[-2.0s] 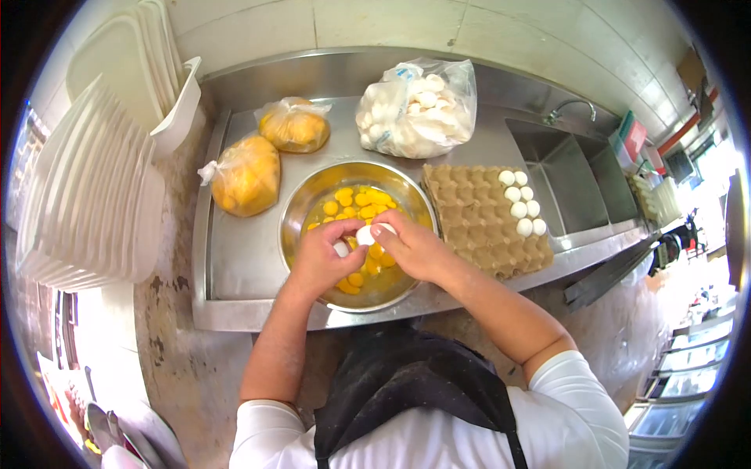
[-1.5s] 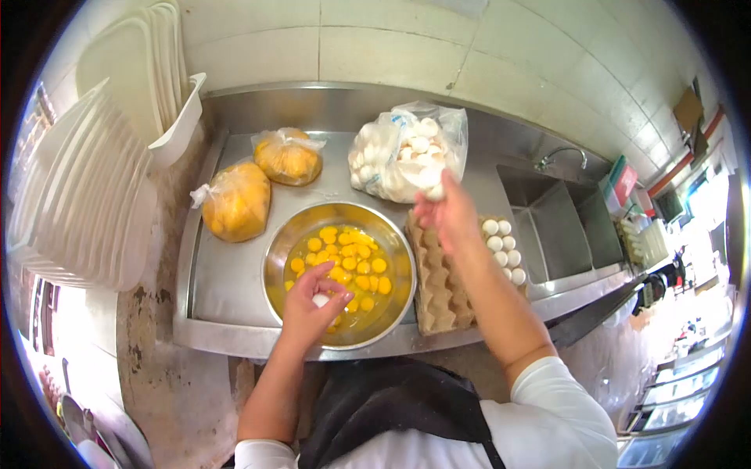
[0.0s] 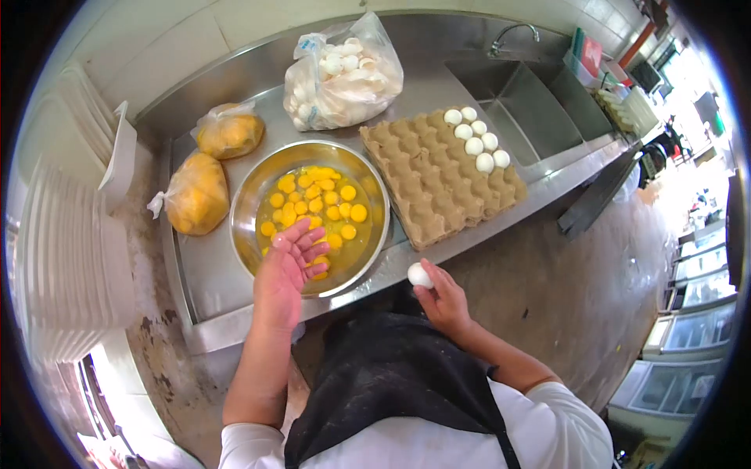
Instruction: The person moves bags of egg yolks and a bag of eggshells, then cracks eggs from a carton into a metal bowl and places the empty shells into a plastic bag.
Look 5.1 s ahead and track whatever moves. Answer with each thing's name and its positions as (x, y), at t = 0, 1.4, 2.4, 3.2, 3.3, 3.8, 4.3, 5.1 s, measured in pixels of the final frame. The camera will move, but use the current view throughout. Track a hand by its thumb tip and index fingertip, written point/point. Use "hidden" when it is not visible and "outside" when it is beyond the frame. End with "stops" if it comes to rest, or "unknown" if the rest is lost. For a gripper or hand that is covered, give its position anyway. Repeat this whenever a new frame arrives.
white egg: (420, 276) (324, 233) (317, 213) (341, 49) (345, 46) hidden hidden hidden
white egg: (501, 158) (501, 158) (501, 158) (502, 155) (502, 155) (503, 153) (511, 162) (430, 266)
white egg: (485, 163) (485, 163) (485, 163) (485, 163) (485, 163) (489, 161) (470, 157) (293, 267)
left hand: (276, 232)/(309, 221) (321, 241)/(315, 222) (314, 224)/(308, 206) (337, 221)/(320, 195) (345, 215)/(330, 189) (492, 172)/(483, 158) (474, 160)/(468, 140) (284, 245)/(299, 226)
right hand: (417, 288)/(424, 263) (334, 213)/(324, 226) (323, 201)/(325, 203) (375, 34)/(362, 50) (417, 45)/(410, 49) (508, 168)/(497, 148) (524, 154)/(499, 160) (426, 276)/(434, 255)

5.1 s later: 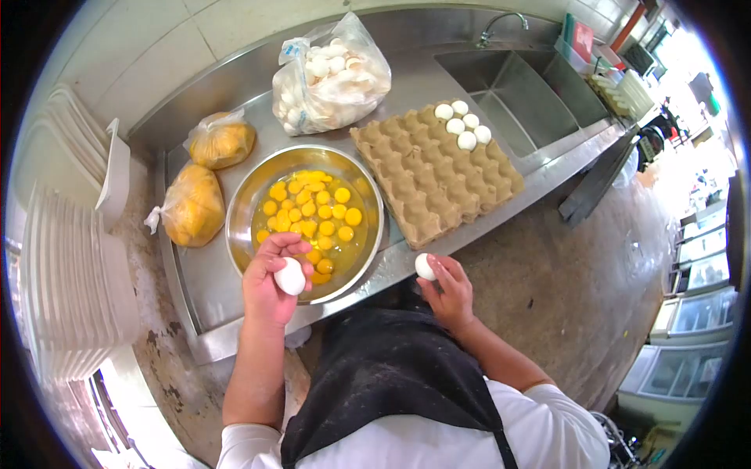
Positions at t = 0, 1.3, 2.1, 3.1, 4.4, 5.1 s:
white egg: (426, 266) (299, 221) (314, 51) hidden hidden hidden
white egg: (289, 276) (286, 240) (276, 251) (271, 274) (275, 283) (346, 304)
left hand: (278, 255)/(291, 235) (301, 231)/(293, 214) (296, 231)/(272, 212) (281, 246)/(274, 225) (284, 255)/(279, 233) (365, 280)/(364, 261)
right hand: (424, 276)/(430, 255) (310, 211)/(316, 210) (334, 41)/(336, 54) (421, 283)/(417, 262) (441, 295)/(440, 279) (446, 293)/(451, 279)

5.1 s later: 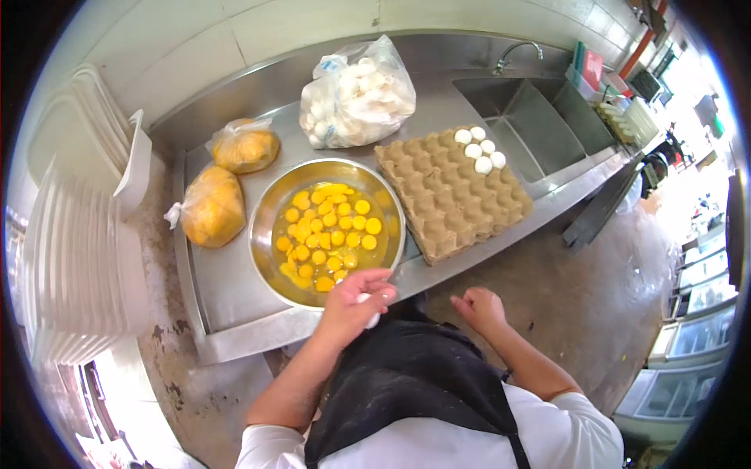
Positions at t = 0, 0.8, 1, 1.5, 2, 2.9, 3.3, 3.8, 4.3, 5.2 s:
white egg: (367, 311) (413, 308) (437, 297) (443, 280) (371, 255) (339, 217) (346, 205) (361, 211) (372, 247) (404, 204)
left hand: (388, 289)/(386, 272) (392, 271)/(413, 275) (398, 280)/(415, 279) (351, 277)/(373, 276) (362, 269)/(358, 242) (331, 227)/(328, 207) (338, 219)/(327, 188) (316, 250)/(299, 220) (347, 251)/(340, 236) (343, 373)/(384, 300)
right hand: (457, 308)/(462, 295) (412, 325)/(413, 292) (431, 311)/(437, 281) (440, 286)/(448, 265) (387, 234)/(363, 242) (343, 209)/(341, 212) (349, 193)/(344, 194) (365, 187)/(354, 213) (378, 225)/(356, 238) (432, 187)/(367, 206)

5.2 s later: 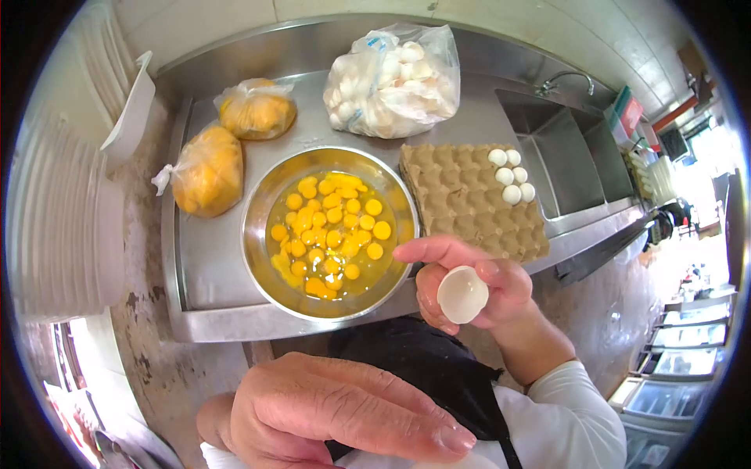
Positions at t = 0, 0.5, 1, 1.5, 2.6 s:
white egg: (462, 294) (505, 410) (460, 353) (440, 237) hidden
left hand: outside/(430, 446) (207, 345)/(215, 279) (295, 309)/(283, 270) (446, 251)/(435, 201) (530, 280)/(532, 251)
right hand: (488, 258)/(398, 247) (575, 434)/(428, 383) (494, 353)/(424, 298) (446, 210)/(423, 225) (559, 197)/(564, 189)

